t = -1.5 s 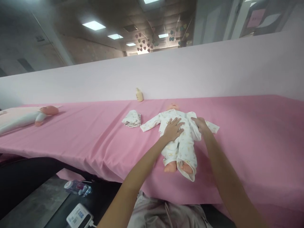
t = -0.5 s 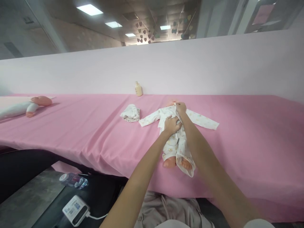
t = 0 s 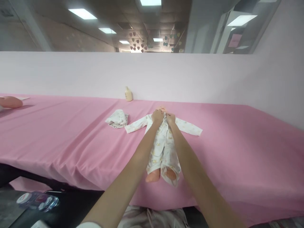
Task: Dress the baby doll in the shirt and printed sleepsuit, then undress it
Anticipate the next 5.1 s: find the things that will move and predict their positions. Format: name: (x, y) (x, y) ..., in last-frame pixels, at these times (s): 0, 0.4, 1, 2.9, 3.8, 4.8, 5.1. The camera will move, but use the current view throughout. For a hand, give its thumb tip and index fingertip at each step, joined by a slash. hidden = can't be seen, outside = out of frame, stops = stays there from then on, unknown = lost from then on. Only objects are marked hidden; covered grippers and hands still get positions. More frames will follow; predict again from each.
left hand: (163, 112)/(162, 113) (161, 113)/(162, 113) (161, 114)/(162, 113) (158, 116)/(159, 115) (163, 120)/(163, 118) (161, 118)/(161, 117) (160, 119)/(160, 117)

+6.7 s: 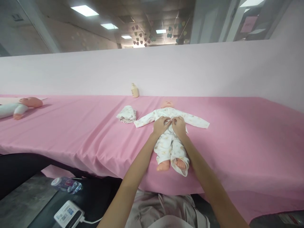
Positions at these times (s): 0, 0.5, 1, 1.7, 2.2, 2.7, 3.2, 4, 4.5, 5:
left hand: (171, 121)/(171, 120) (170, 120)/(171, 120) (168, 120)/(169, 119) (169, 120)/(167, 115) (167, 122)/(167, 116) (167, 122)/(166, 118) (168, 121)/(166, 121) (167, 120)/(165, 118) stops
right hand: (174, 120)/(172, 121) (175, 118)/(173, 120) (172, 119)/(169, 120) (170, 121)/(169, 122) stops

